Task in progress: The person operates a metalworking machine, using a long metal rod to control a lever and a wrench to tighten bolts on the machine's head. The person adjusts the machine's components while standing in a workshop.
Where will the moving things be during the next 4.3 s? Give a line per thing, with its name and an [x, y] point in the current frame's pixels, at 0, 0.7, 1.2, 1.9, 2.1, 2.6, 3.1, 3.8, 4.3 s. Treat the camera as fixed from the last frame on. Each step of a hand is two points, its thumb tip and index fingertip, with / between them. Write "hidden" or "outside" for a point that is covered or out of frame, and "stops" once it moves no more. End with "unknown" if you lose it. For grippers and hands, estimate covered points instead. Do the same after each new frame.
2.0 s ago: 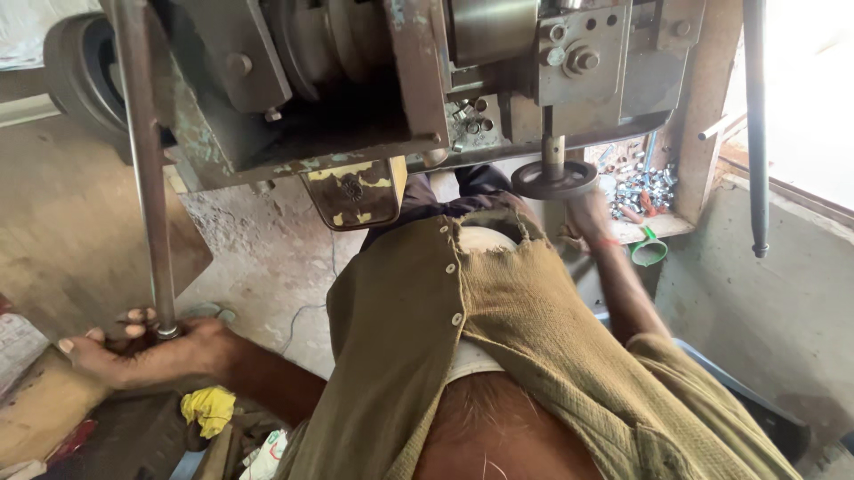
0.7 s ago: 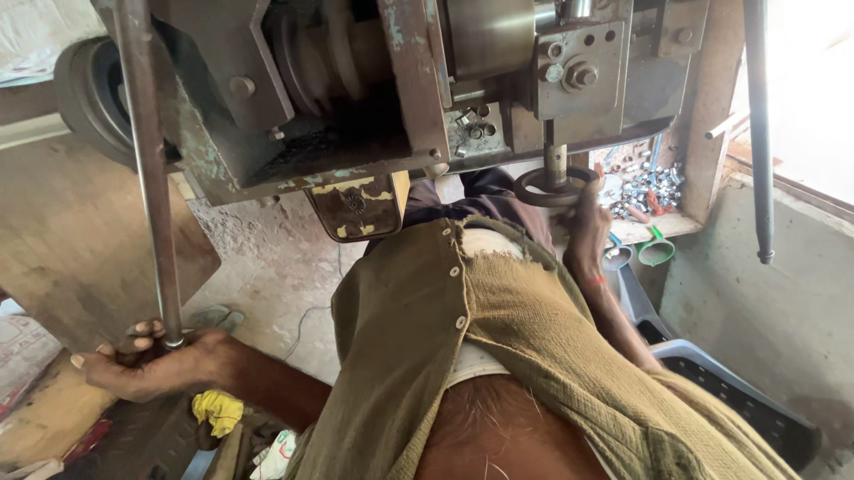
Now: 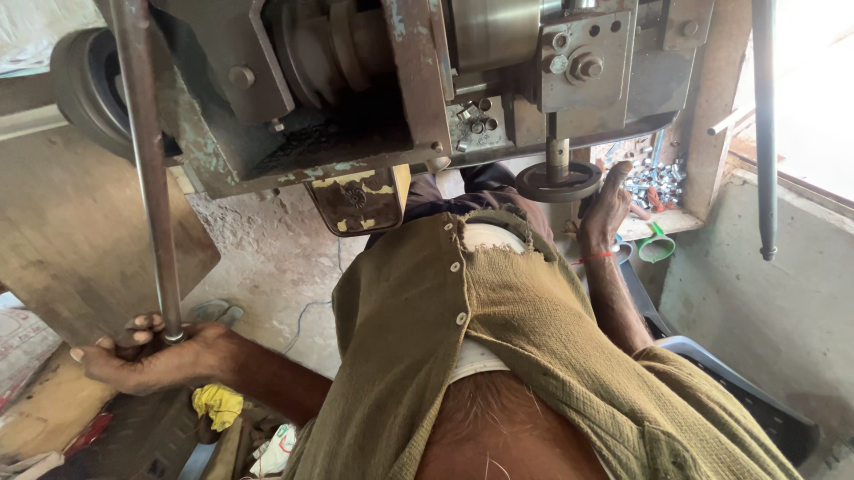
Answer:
right hand: [630, 170]/[582, 174] [587, 199]/[573, 201] [532, 191]/[525, 187] [607, 177]/[571, 192] [629, 171]/[574, 181] [630, 166]/[582, 176] [548, 175]/[548, 178] [537, 197]/[533, 186] [543, 197]/[541, 202]

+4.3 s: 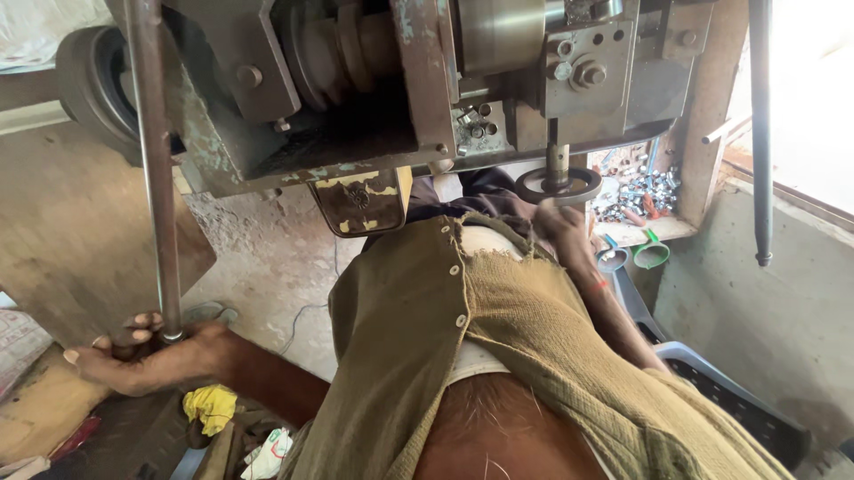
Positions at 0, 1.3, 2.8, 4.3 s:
left hand: [73, 360]/[100, 343] [83, 368]/[101, 338] [90, 376]/[95, 335] [108, 369]/[76, 346]
right hand: [545, 202]/[542, 207] [524, 190]/[527, 193] [619, 183]/[577, 192] [523, 208]/[524, 198]

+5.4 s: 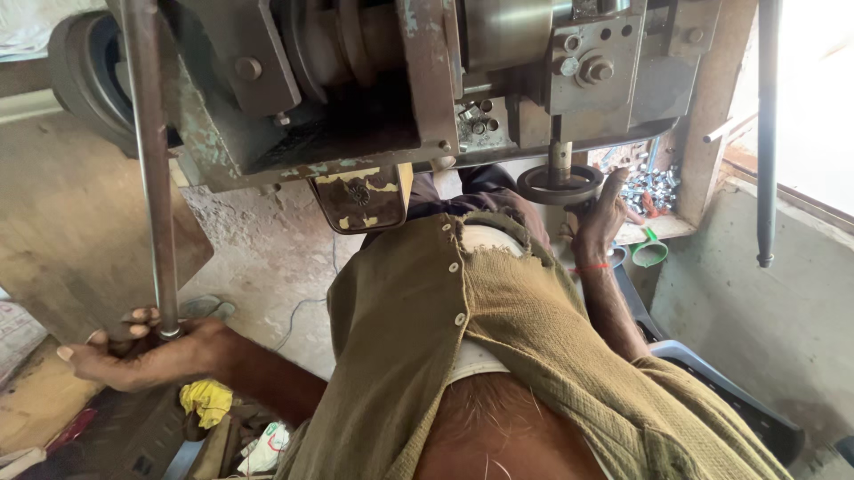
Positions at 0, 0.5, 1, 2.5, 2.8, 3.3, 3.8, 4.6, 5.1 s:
left hand: [75, 363]/[101, 333] [71, 358]/[99, 336] [104, 364]/[85, 336] [72, 356]/[102, 335] [79, 352]/[102, 333] [76, 349]/[101, 329] [81, 356]/[112, 330] [70, 350]/[94, 330] [71, 346]/[102, 326]
right hand: [629, 176]/[583, 173] [636, 167]/[583, 189] [568, 178]/[559, 184] [627, 171]/[581, 171] [632, 170]/[585, 171] [524, 186]/[522, 188] [549, 186]/[535, 178] [569, 193]/[548, 209] [637, 173]/[585, 177]

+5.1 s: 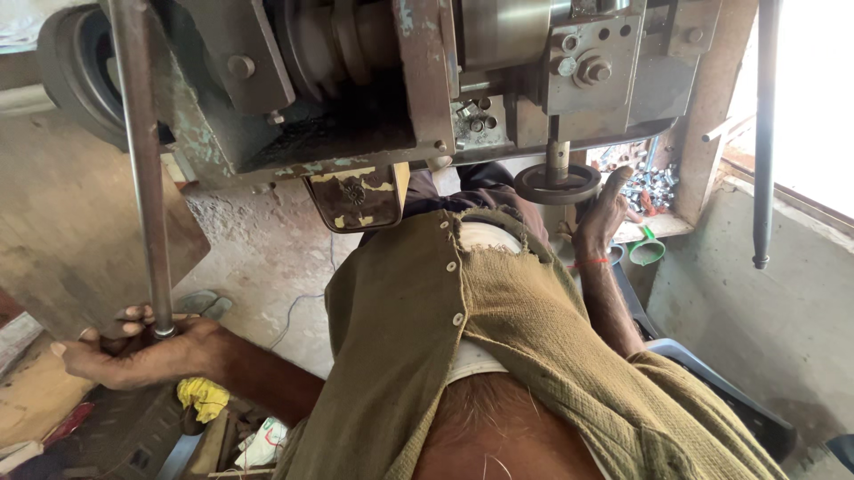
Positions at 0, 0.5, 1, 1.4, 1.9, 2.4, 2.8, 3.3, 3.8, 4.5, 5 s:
left hand: [60, 351]/[92, 330] [63, 357]/[93, 335] [67, 354]/[87, 330] [67, 354]/[92, 330] [69, 360]/[97, 331] [55, 352]/[91, 334] [58, 357]/[88, 334] [84, 361]/[82, 326] [77, 362]/[72, 327] [63, 353]/[92, 335] [64, 356]/[97, 332]
right hand: [633, 174]/[582, 178] [526, 195]/[526, 199] [522, 195]/[514, 189] [535, 212]/[534, 191] [547, 199]/[547, 198] [632, 171]/[577, 186] [601, 183]/[570, 207] [565, 219]/[549, 220] [524, 198]/[516, 190] [628, 175]/[578, 176] [633, 168]/[585, 196]

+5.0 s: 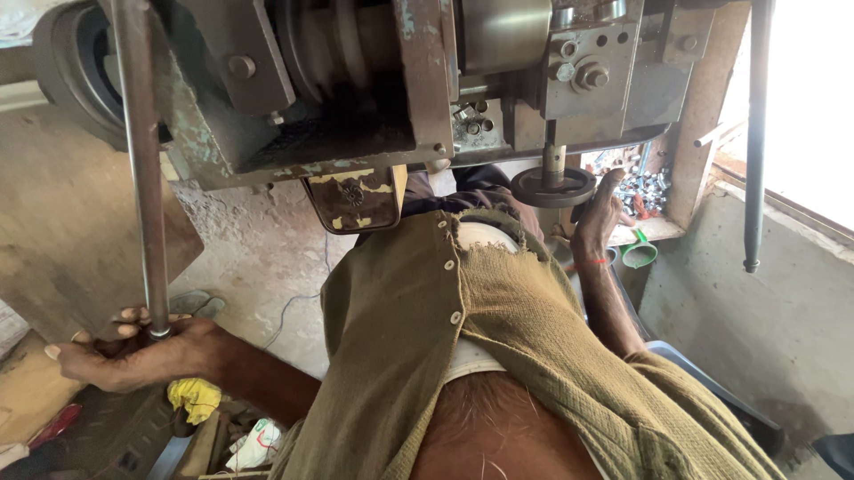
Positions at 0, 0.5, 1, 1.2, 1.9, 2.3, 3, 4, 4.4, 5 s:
left hand: [55, 355]/[89, 331] [53, 357]/[82, 338] [76, 360]/[93, 333] [54, 358]/[89, 332] stops
right hand: [628, 172]/[579, 200] [574, 196]/[568, 184] [543, 192]/[538, 193] [542, 212]/[539, 199] [618, 180]/[568, 184] [625, 175]/[577, 187] [557, 218]/[540, 227] [562, 197]/[546, 208] [627, 174]/[577, 177] [524, 207]/[523, 211]

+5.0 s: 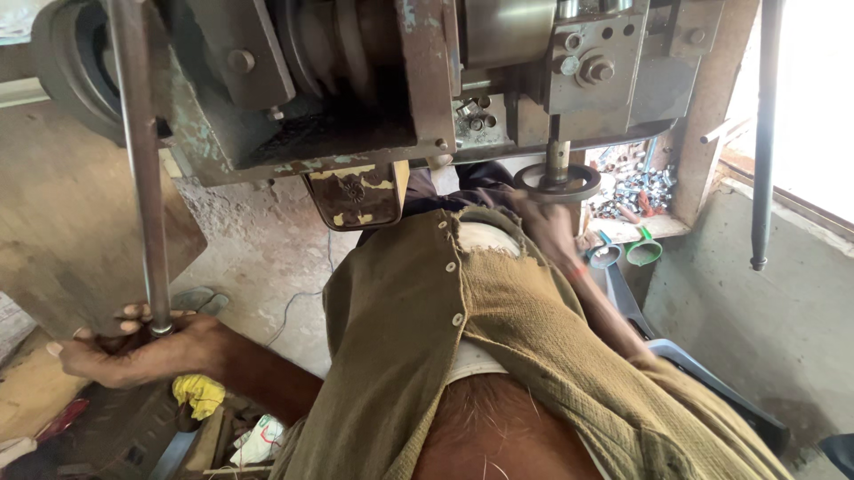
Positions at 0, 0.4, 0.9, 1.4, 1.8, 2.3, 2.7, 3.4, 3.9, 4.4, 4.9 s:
long metal lever rod: [144, 164] [140, 166] [143, 163] [133, 161] [134, 164] [134, 165] [123, 155] [137, 147] [136, 136] [130, 134] [124, 139]
left hand: [58, 353]/[92, 331] [59, 354]/[81, 329] [63, 358]/[83, 324] [51, 351]/[77, 329] [49, 353]/[81, 331] [55, 355]/[85, 334] [48, 364]/[82, 347] [74, 356]/[103, 330] [75, 369]/[98, 341] [60, 363]/[79, 343] [68, 367]/[91, 341]
right hand: [527, 201]/[525, 206] [554, 220]/[538, 215] [523, 197]/[520, 199] [561, 189]/[545, 206] [628, 170]/[576, 172] [625, 174]/[573, 190] [555, 181]/[549, 185] [513, 183]/[506, 176] [511, 193]/[513, 198] [519, 207]/[518, 195] [637, 174]/[578, 181]

